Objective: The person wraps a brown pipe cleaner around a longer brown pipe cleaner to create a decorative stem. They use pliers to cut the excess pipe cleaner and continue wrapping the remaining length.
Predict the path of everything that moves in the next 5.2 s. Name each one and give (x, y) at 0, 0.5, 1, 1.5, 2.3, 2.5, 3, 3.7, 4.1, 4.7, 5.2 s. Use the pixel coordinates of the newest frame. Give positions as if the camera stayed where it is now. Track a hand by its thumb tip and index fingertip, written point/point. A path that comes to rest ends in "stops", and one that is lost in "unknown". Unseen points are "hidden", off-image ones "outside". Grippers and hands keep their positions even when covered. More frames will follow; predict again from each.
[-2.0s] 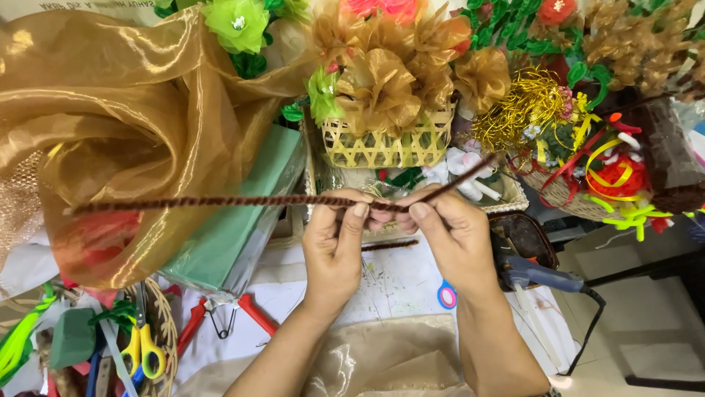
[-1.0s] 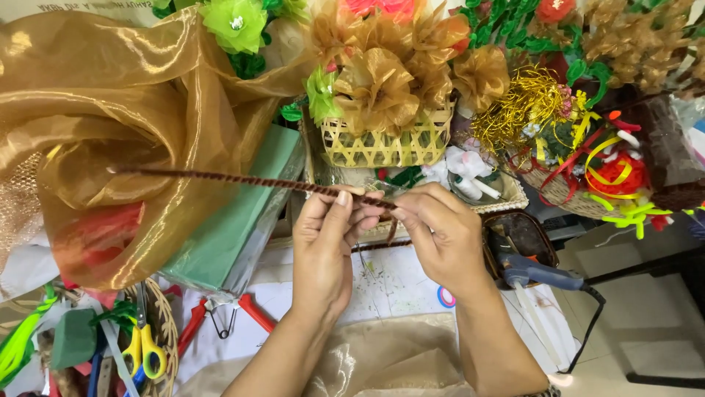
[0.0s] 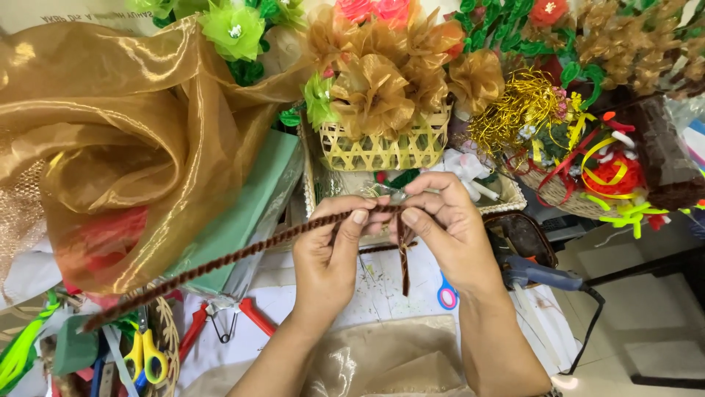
long brown pipe cleaner stem: (275, 240) (269, 225) (260, 223) (240, 228) (217, 228) (207, 227) (240, 222) (217, 223) (227, 215) (257, 220) (278, 226)
left hand: (359, 209)/(374, 208) (347, 201)/(362, 201) (330, 197)/(344, 195) (318, 196)/(330, 193) (297, 203)/(300, 191) (286, 200)/(290, 191) (314, 202)/(319, 198) (295, 198)/(293, 185) (304, 196)/(308, 187) (337, 199)/(347, 198) (356, 208)/(370, 208)
right hand: (409, 208)/(410, 187) (397, 232)/(399, 206) (387, 230)/(387, 234) (458, 247)/(448, 248) (385, 317)/(389, 313) (400, 324)/(388, 325) (401, 218)/(401, 192) (364, 277)/(370, 289) (397, 329)/(382, 325) (390, 227)/(390, 204) (411, 200)/(421, 192)

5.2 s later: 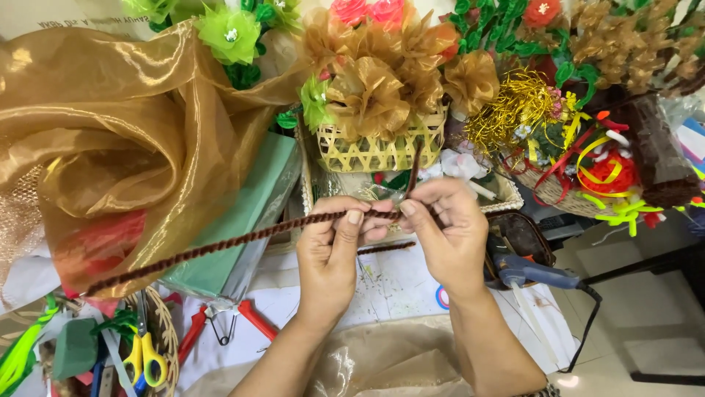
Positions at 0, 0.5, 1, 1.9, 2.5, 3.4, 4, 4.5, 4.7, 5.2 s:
long brown pipe cleaner stem: (275, 228) (253, 228) (261, 229) (254, 230) (255, 236) (258, 225) (234, 245) (249, 260) (250, 259) (257, 226)
left hand: (352, 209)/(367, 209) (332, 203)/(345, 198) (332, 205)/(347, 200) (329, 202)/(342, 199) (331, 203)/(348, 202) (337, 205)/(355, 203) (322, 200)/(336, 198) (328, 202)/(343, 200) (327, 203)/(342, 201) (344, 211)/(361, 210)
right hand: (407, 201)/(418, 193) (401, 226)/(387, 204) (384, 235)/(390, 212) (394, 217)/(394, 207) (388, 232)/(396, 197) (415, 195)/(398, 197) (387, 213)/(380, 193) (395, 222)/(391, 175) (389, 224)/(391, 183) (405, 215)/(404, 212)

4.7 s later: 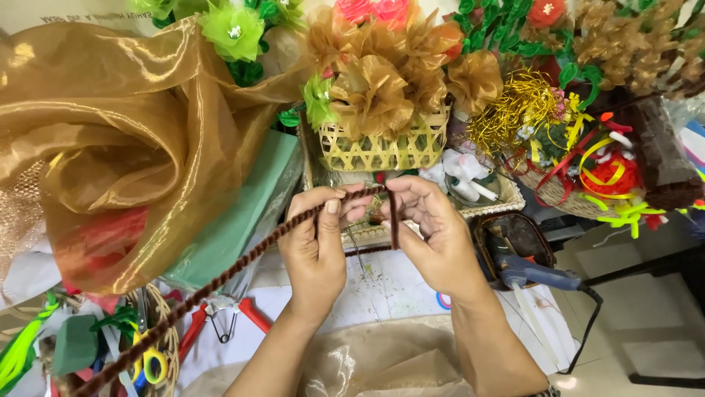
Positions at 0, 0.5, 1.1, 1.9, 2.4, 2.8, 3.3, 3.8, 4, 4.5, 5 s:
long brown pipe cleaner stem: (251, 257) (259, 224) (303, 227) (288, 208) (293, 223) (295, 231) (289, 236) (284, 266) (285, 261) (251, 270) (257, 297)
left hand: (330, 201)/(345, 200) (346, 210)/(364, 210) (327, 235)/(351, 230) (341, 220)/(352, 219) (337, 225)/(349, 221) (341, 232)/(352, 226) (367, 245)/(375, 237) (375, 260)/(386, 257) (377, 254)/(388, 253) (350, 241)/(361, 238) (363, 250)/(374, 250)
right hand: (390, 223)/(393, 183) (407, 214)/(406, 212) (392, 239)/(393, 253) (389, 243)/(401, 248) (395, 239)/(401, 248) (398, 237)/(406, 245) (395, 245)/(402, 251) (415, 238)/(402, 247) (411, 234)/(427, 223) (396, 248)/(394, 237) (411, 242)/(412, 233)

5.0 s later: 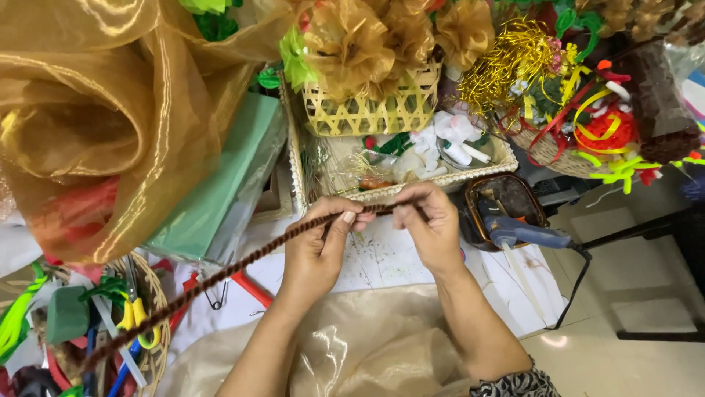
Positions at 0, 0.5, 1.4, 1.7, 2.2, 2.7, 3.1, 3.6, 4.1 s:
long brown pipe cleaner stem: (242, 264) (239, 239) (239, 238) (238, 247) (238, 250) (223, 229) (140, 293) (165, 299) (128, 293)
red-handled cutting pliers: (214, 276) (214, 276) (214, 276) (214, 276) (214, 276) (214, 276) (214, 276) (214, 276) (220, 304)
left hand: (347, 212)/(359, 213) (343, 211)/(355, 210) (349, 212)/(359, 210) (348, 213)/(359, 210) (344, 212)/(356, 209) (333, 215)/(343, 212) (212, 268)/(220, 257) (202, 294)/(207, 277) (150, 291)/(151, 274)
right hand: (399, 206)/(400, 197) (387, 197)/(379, 194) (383, 204)/(386, 192) (386, 206)/(385, 203) (387, 202)/(380, 203) (408, 198)/(402, 187) (292, 372)/(262, 368) (203, 317)/(207, 270) (240, 304)/(231, 280)

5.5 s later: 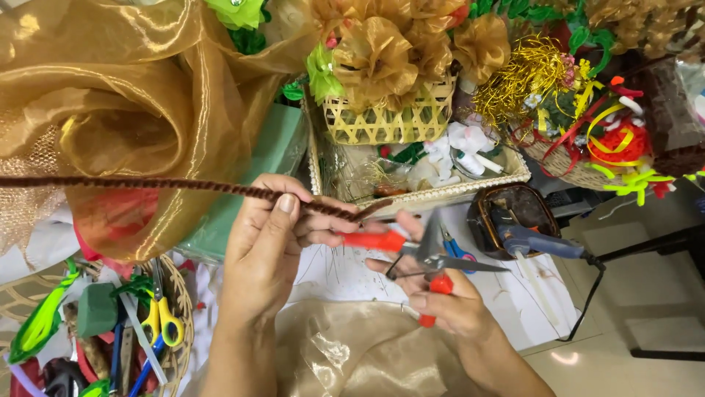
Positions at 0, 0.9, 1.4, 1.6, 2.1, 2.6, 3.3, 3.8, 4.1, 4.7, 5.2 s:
long brown pipe cleaner stem: (193, 185) (199, 202) (207, 173) (207, 171) (204, 163) (189, 190) (65, 340) (135, 315) (135, 301) (174, 304) (179, 289)
red-handled cutting pliers: (419, 262) (374, 261) (387, 251) (389, 251) (392, 252) (412, 255) (282, 350) (265, 276) (259, 264) (270, 281) (270, 281)
left hand: (292, 200)/(304, 204) (292, 191)/(305, 191) (327, 195)/(341, 199) (329, 194)/(343, 198) (336, 199)/(348, 202) (302, 201)/(320, 201) (78, 298)/(66, 304) (191, 285)/(207, 273) (204, 270)/(223, 256) (263, 260)/(282, 251) (258, 256)/(277, 249)
right hand: (411, 299)/(402, 217) (368, 281)/(352, 243) (380, 259)/(371, 228) (380, 260)/(360, 246) (378, 260)/(363, 247) (393, 269)/(380, 254) (281, 385)/(285, 340) (250, 306)/(261, 265) (243, 321)/(247, 267) (246, 303)/(233, 283) (374, 235)/(354, 229)

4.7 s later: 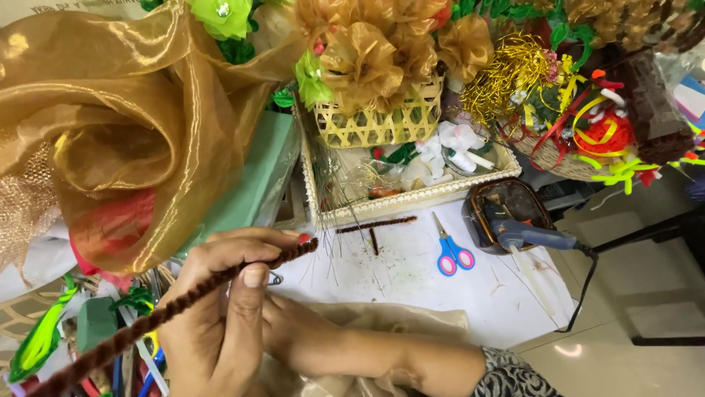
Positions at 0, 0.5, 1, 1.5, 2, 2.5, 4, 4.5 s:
long brown pipe cleaner stem: (165, 314) (170, 299) (191, 271) (193, 264) (192, 262) (191, 234) (206, 176) (228, 177)
left hand: (253, 267)/(271, 258) (248, 264)/(266, 255) (296, 235)/(312, 226) (250, 241)/(260, 233) (236, 243)/(246, 234) (307, 200)/(321, 191) (289, 168)/(310, 157) (290, 167)/(310, 161)
right hand: (242, 311)/(229, 292) (366, 238)/(346, 233) (391, 181)/(394, 183) (422, 160)/(409, 161) (393, 168)/(389, 178) (381, 161)/(375, 163) (362, 173)/(361, 169) (365, 169)/(362, 164)

